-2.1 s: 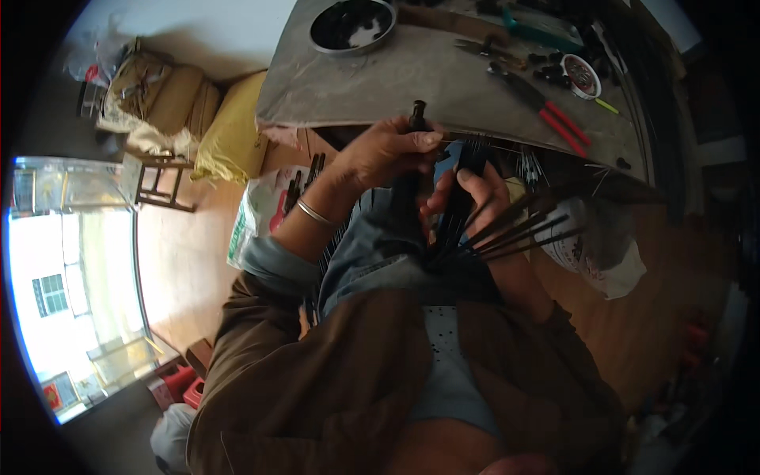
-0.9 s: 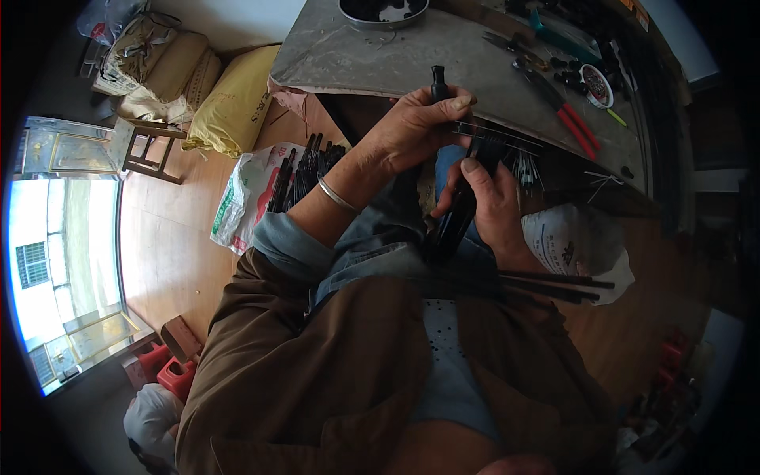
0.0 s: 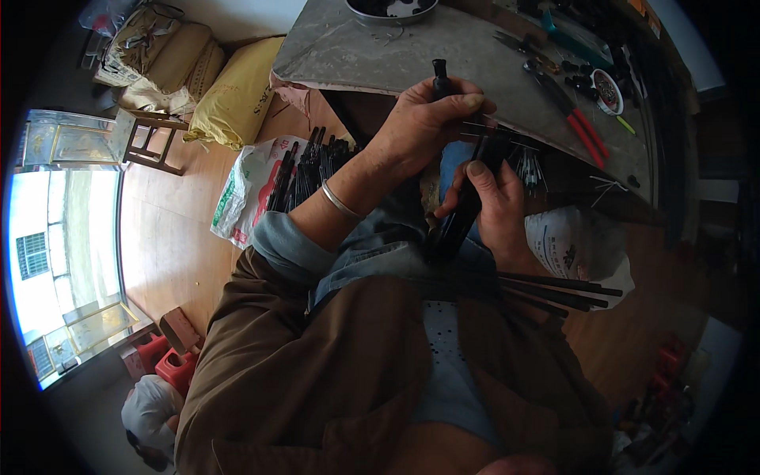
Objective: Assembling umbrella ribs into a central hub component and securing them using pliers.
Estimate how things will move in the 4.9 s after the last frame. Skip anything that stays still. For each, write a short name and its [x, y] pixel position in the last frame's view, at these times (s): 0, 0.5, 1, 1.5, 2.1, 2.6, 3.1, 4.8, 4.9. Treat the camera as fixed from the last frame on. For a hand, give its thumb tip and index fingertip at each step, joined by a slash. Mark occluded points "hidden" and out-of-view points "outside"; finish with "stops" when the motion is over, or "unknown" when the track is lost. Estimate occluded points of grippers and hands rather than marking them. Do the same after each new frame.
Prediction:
black plastic umbrella hub with tip: [442, 84] [441, 85] [440, 83] [440, 82] [434, 74] [439, 80] [442, 79] [430, 119] [430, 117]
left hand: [471, 97]/[479, 93] [469, 97]/[475, 95] [468, 98]/[477, 94] [470, 101]/[476, 93] [468, 95]/[474, 93] [470, 98]/[476, 96] [472, 101]/[476, 95] [465, 140]/[465, 128] [464, 137]/[466, 127]
right hand: [479, 159]/[465, 166] [478, 158]/[464, 167] [480, 157]/[465, 169] [478, 155]/[464, 168] [477, 161]/[463, 171] [477, 157]/[463, 170] [472, 159]/[465, 161] [457, 165]/[446, 172] [458, 165]/[447, 171]

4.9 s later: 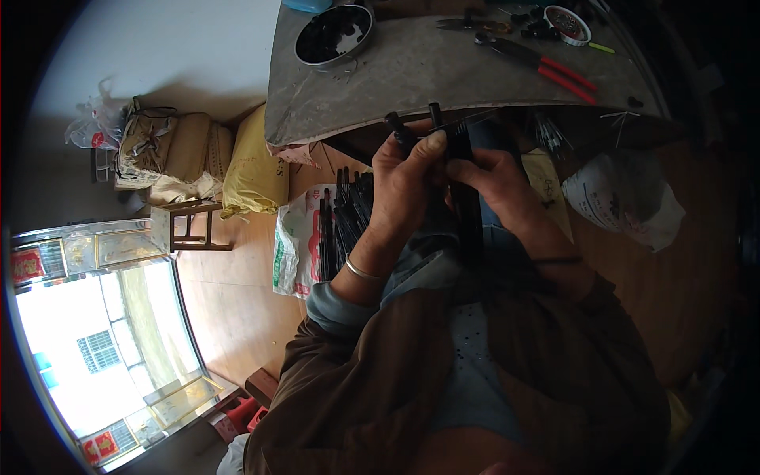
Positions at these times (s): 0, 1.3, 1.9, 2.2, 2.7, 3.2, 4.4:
black plastic umbrella hub with tip: [403, 133] [400, 140] [412, 151] [358, 94] [440, 89] [434, 87] [434, 96]
left hand: [438, 138]/[440, 126] [432, 137]/[438, 131] [448, 149]/[452, 137] [374, 85]/[419, 90] [434, 88]/[461, 88] [445, 92]/[455, 76] [424, 94]/[447, 82]
right hand: [449, 164]/[445, 173] [449, 171]/[459, 186] [451, 168]/[448, 138] [448, 159]/[443, 134] [449, 152]/[450, 155] [442, 152]/[440, 154] [446, 149]/[447, 154]

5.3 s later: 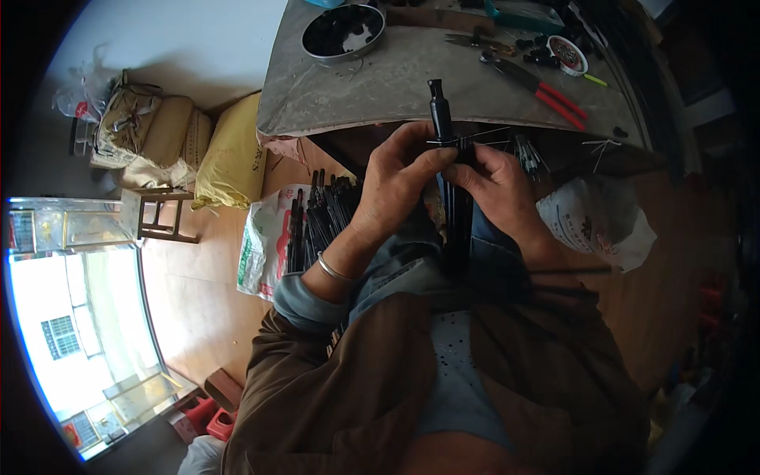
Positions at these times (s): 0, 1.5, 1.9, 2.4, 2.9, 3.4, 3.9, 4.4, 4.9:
bundle of black umbrella ribs: [458, 220] [467, 230] [464, 230] [467, 232] [470, 230] [478, 221] [435, 175] [437, 174] [428, 170]
black plastic umbrella hub with tip: [441, 112] [457, 116] [450, 111] [457, 115] [463, 116] [481, 101] [456, 88] [455, 88] [441, 86]
left hand: [450, 152]/[445, 134] [449, 158]/[461, 134] [442, 149]/[452, 128] [445, 159]/[458, 144] [453, 156]/[461, 139] [496, 286]/[511, 195] [462, 126]/[451, 106] [455, 127]/[447, 107] [439, 126]/[431, 108]
right hand: [447, 166]/[447, 160] [460, 175]/[443, 175] [449, 170]/[463, 185] [458, 174]/[449, 182] [468, 174]/[447, 160] [475, 147]/[463, 144] [449, 133]/[451, 111] [455, 144]/[456, 149] [437, 140]/[442, 151]

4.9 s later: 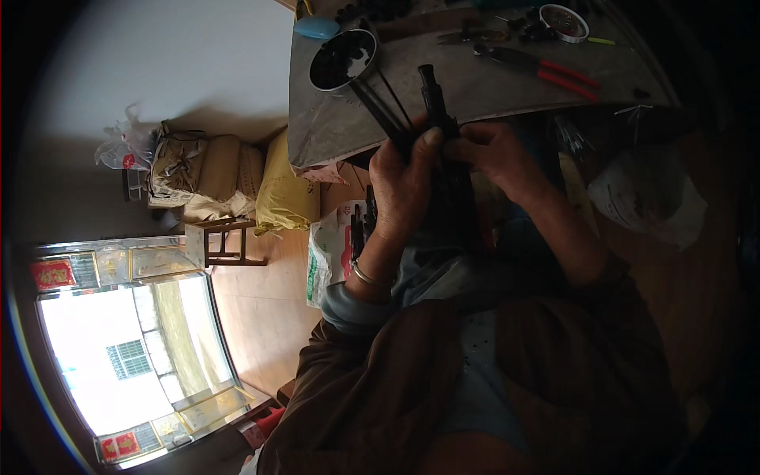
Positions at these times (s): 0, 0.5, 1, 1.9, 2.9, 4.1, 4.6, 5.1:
black plastic umbrella hub with tip: [433, 95] [427, 96] [428, 96] [436, 94] [436, 93] [431, 100] [432, 104] [417, 99]
left hand: [437, 136]/[428, 119] [439, 130]/[434, 115] [438, 129]/[439, 113] [432, 122]/[454, 114] [426, 118]/[448, 111] [424, 129]/[455, 120] [429, 128]/[468, 122] [421, 120]/[441, 106]
right hand: [443, 148]/[454, 156] [441, 145]/[447, 154] [443, 146]/[455, 157] [447, 147]/[441, 119] [454, 148]/[458, 149] [449, 150]/[438, 118] [449, 155]/[442, 126] [461, 135]/[463, 129]

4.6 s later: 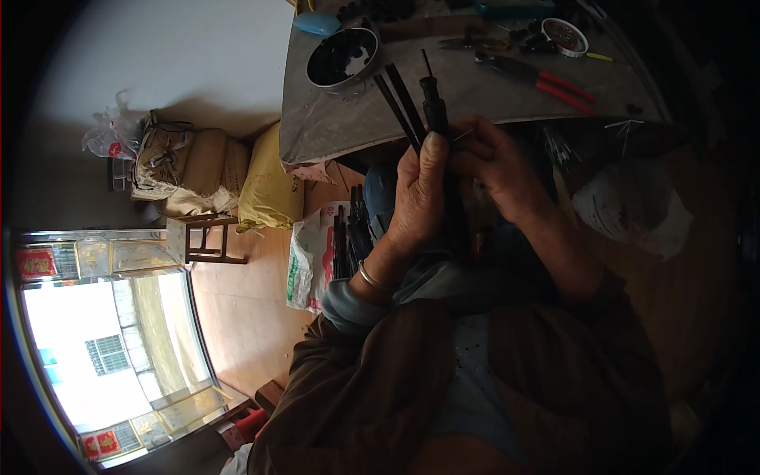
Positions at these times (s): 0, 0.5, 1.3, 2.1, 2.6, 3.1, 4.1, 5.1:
black plastic umbrella hub with tip: [433, 107] [420, 102] [429, 98] [420, 98] [426, 96] [442, 101] [447, 104] [438, 103]
red-handled pliers: [536, 77] [536, 77] [536, 77] [520, 136] [518, 157] [524, 199] [535, 210] [525, 204]
left hand: [432, 130]/[468, 127] [423, 122]/[441, 110] [434, 122]/[456, 136] [425, 118]/[445, 134] [429, 116]/[449, 128] [433, 123]/[463, 138] [444, 121]/[468, 140] [425, 116]/[465, 145]
right hand: [447, 159]/[441, 130] [459, 140]/[460, 135] [511, 96]/[515, 95] [532, 145]/[537, 125] [526, 172]/[525, 154] [537, 206]/[533, 206] [556, 221]/[544, 241] [508, 220]/[520, 234]

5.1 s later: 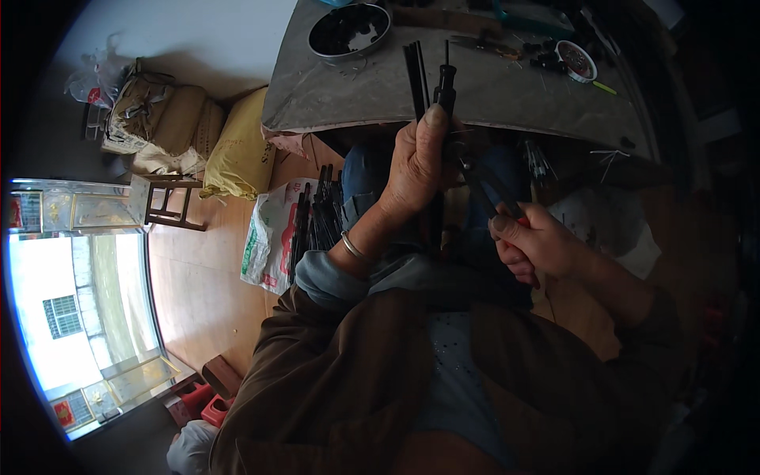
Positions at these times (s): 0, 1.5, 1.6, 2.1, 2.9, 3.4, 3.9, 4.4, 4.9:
black plastic umbrella hub with tip: [445, 94] [443, 94] [439, 94] [422, 87] [426, 88] [434, 91] [451, 95] [472, 104] [466, 104]
red-handled pliers: [512, 210] [546, 175] [535, 179] [501, 191] [492, 196] [506, 190] [509, 216] [520, 214] [514, 218]
left hand: [431, 104]/[462, 141] [445, 119]/[458, 134] [447, 115]/[454, 131] [419, 97]/[440, 123] [452, 104]/[450, 123] [438, 102]/[452, 125] [449, 107]/[461, 128] [441, 104]/[469, 132] [457, 113]/[470, 136]
right hand: [493, 223]/[501, 238] [550, 171]/[558, 158] [544, 175]/[550, 165] [493, 204]/[510, 185] [493, 204]/[503, 184] [499, 207]/[505, 173] [514, 250]/[504, 242] [527, 249]/[517, 237] [518, 251]/[512, 242]

